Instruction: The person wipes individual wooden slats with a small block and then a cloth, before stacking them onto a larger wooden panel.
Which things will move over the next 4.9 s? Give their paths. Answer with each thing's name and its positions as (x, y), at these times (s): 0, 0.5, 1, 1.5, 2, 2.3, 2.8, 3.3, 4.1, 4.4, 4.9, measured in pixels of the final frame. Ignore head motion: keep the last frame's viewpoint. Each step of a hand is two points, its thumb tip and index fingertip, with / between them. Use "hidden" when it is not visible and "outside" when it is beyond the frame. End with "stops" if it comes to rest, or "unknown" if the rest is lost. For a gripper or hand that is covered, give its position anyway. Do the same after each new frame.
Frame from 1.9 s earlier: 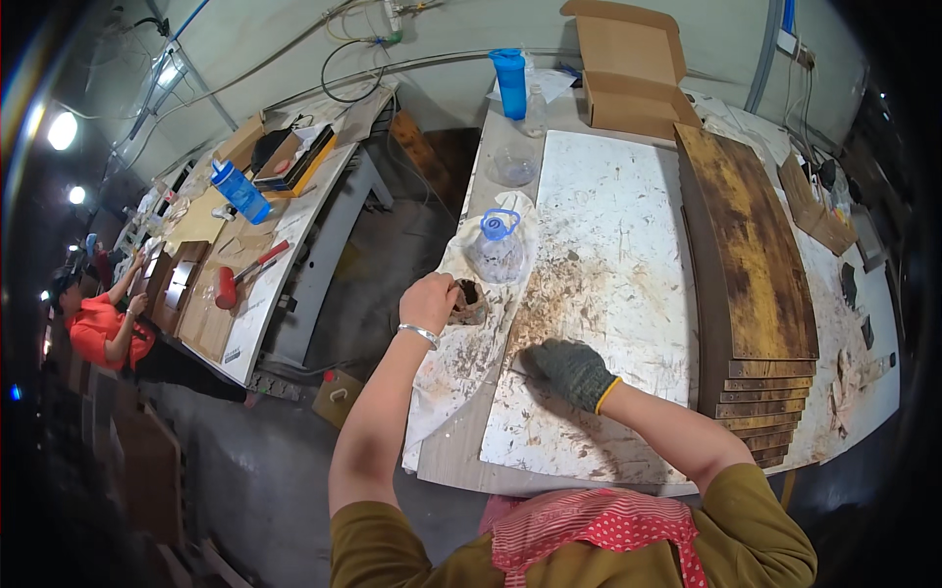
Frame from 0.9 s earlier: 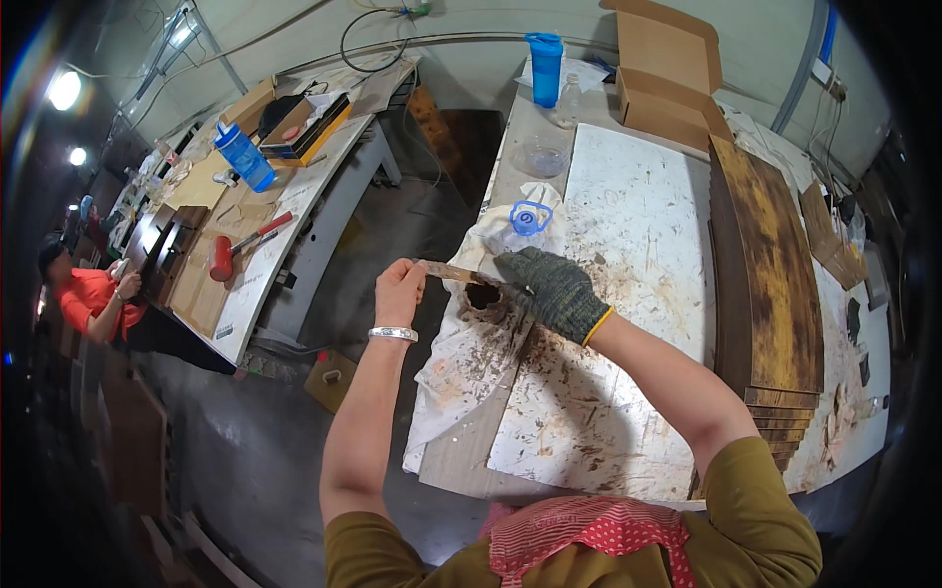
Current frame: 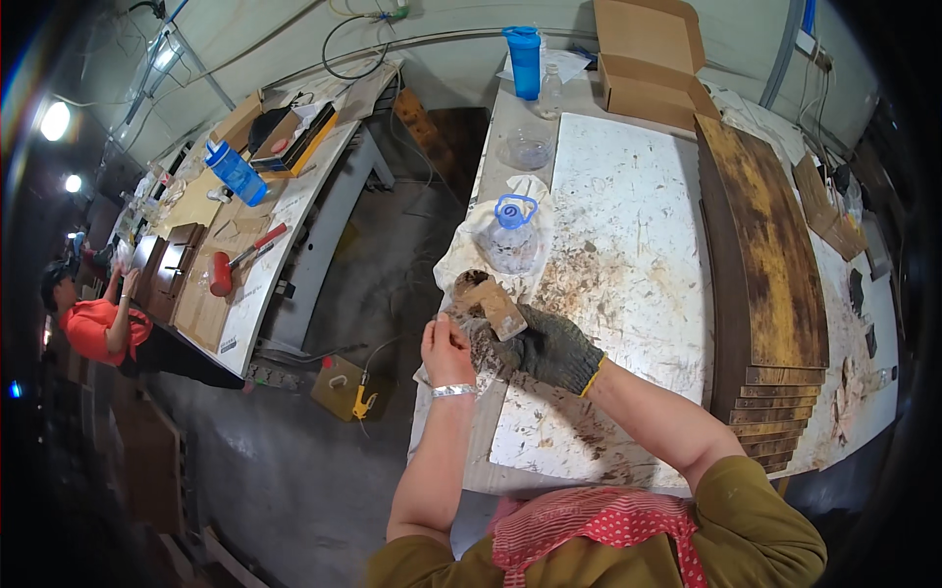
small grey sanding block: (503, 318) (508, 318) (505, 313) (492, 303) (502, 281) (474, 282) (486, 259) (582, 325) (781, 478) (742, 481) (710, 486)
flat stained putty stick: (468, 300) (473, 306) (470, 301) (451, 285) (453, 284) (446, 289) (456, 290) (437, 284) (512, 311) stops
left hand: (444, 312)/(445, 330) (445, 313)/(448, 334) (441, 313)/(445, 333) (423, 301)/(430, 318) (424, 295)/(426, 312) (431, 291)/(429, 304) (439, 281)/(435, 282) (428, 290)/(419, 276) (753, 329)/(758, 309) stops
right hand: (525, 305)/(497, 309) (523, 311)/(495, 316) (519, 302)/(490, 305) (506, 291)/(481, 297) (514, 271)/(502, 277) (482, 307)/(486, 273) (493, 273)/(494, 256) (591, 349)/(590, 318) (775, 488)/(788, 477) (736, 496)/(754, 476) (700, 499)/(716, 485)

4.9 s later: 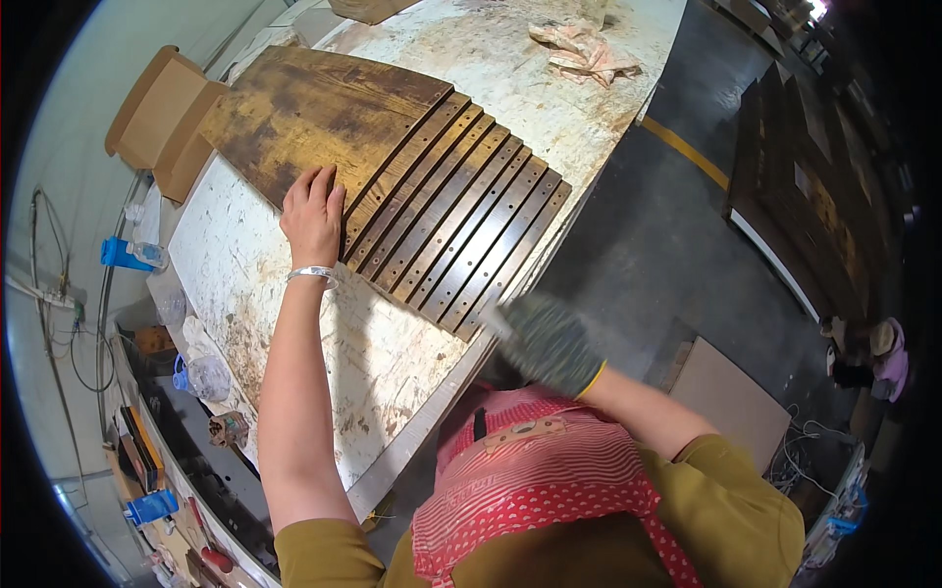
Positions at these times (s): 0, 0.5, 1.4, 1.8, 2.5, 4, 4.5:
small grey sanding block: (496, 320) (526, 282) (453, 334) (590, 171) (562, 164) (425, 307) (560, 120)
right hand: (506, 338)/(500, 312) (537, 300)/(539, 272) (484, 335)/(466, 316) (592, 179)/(597, 154) (563, 184)/(562, 160) (463, 303)/(443, 289) (580, 140)/(568, 121)

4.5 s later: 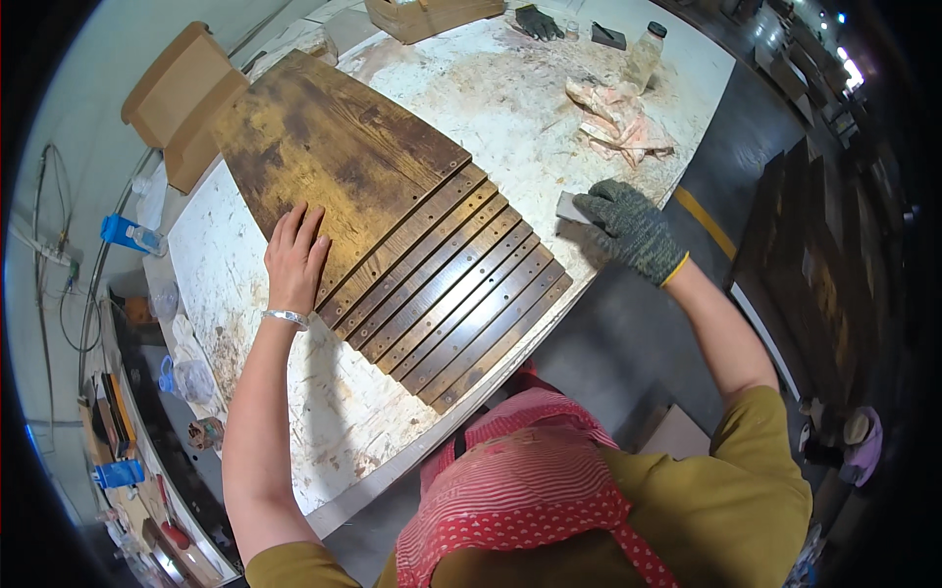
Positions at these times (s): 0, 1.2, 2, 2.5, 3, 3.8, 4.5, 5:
small grey sanding block: (574, 209) (389, 347) (535, 191) (497, 228) (335, 342) (535, 163) (393, 274) (349, 267)
right hand: (589, 234)/(581, 211) (417, 367)/(409, 341) (537, 215)/(544, 183) (501, 246)/(510, 215) (355, 377)/(344, 344) (542, 186)/(542, 158) (407, 285)/(398, 262) (374, 287)/(368, 258)

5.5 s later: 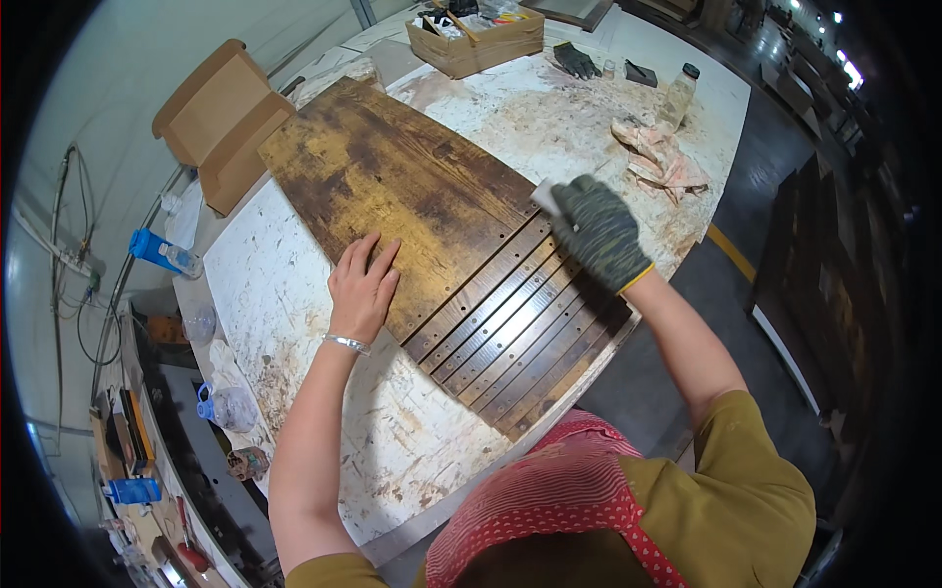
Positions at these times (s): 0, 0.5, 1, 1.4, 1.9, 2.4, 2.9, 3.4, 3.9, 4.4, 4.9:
small grey sanding block: (546, 198) (510, 236) (580, 177) (522, 208) (503, 227) (502, 230) (447, 292) (380, 403) (419, 374) (431, 388) (506, 341)
right hand: (559, 216)/(560, 191) (532, 259)/(526, 231) (583, 195)/(581, 173) (535, 234)/(535, 202) (521, 254)/(519, 222) (520, 250)/(519, 223) (467, 313)/(458, 287) (404, 418)/(398, 393) (438, 400)/(427, 366) (436, 416)/(444, 400) (504, 372)/(508, 333)

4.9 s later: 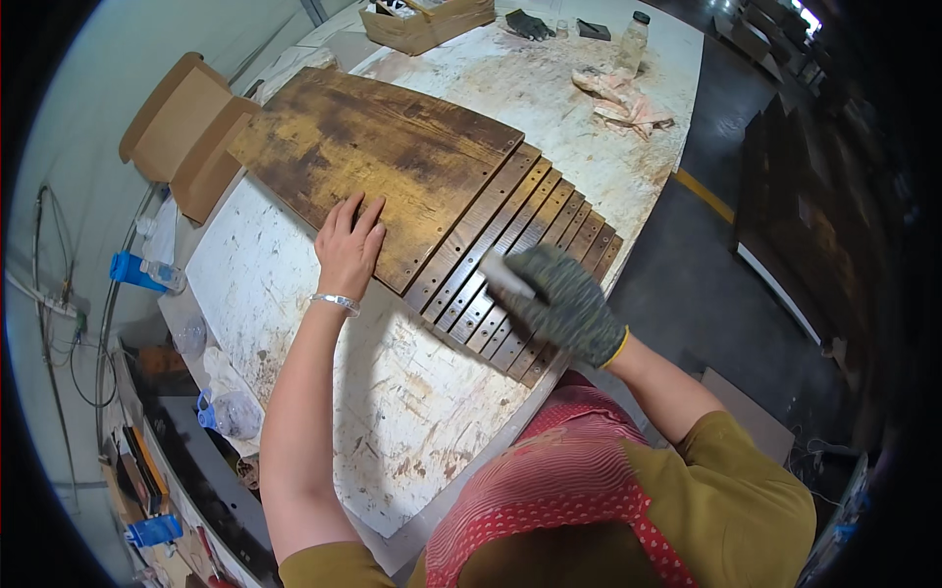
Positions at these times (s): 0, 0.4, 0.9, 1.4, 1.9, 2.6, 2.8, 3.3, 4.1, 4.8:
small grey sanding block: (502, 275) (481, 267) (462, 275) (464, 286) (518, 226) (409, 415) hidden hidden hidden hidden
stained pinkish cloth: (621, 101) (621, 101) (621, 101) (621, 101) (621, 101) (621, 101) (621, 101) (621, 101) (603, 111) (478, 147)
right hand: (506, 307)/(503, 267) (515, 274)/(500, 263) (490, 275)/(478, 268) (492, 279)/(483, 278) (536, 230)/(528, 217) (425, 427)/(405, 402) (346, 449)/(334, 437) (363, 487)/(340, 476) (618, 116)/(618, 107) (494, 154)/(479, 133)

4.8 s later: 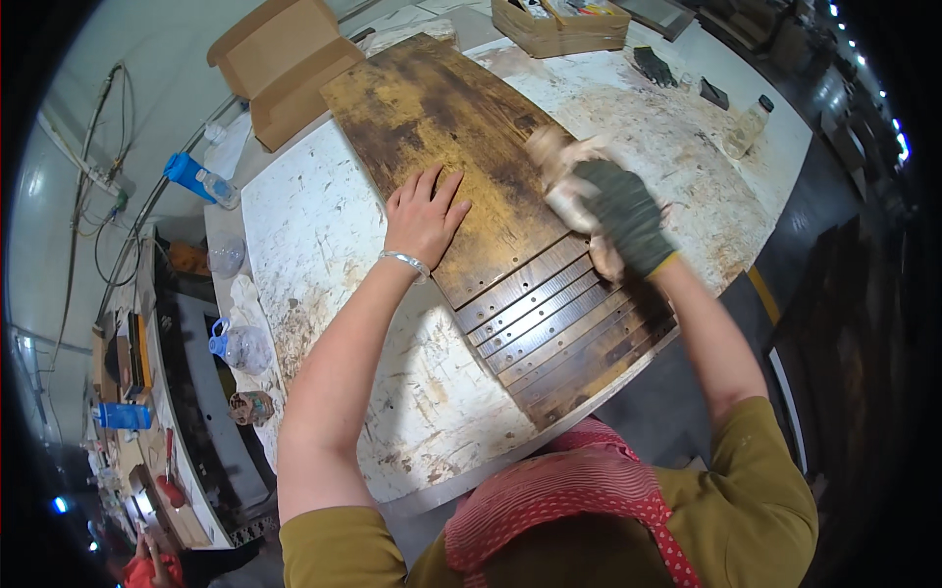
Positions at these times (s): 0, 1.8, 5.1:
stained pinkish cloth: (575, 185) (430, 444) (660, 338)
right hand: (588, 199)/(581, 172) (442, 421)/(426, 394) (638, 349)/(629, 343)

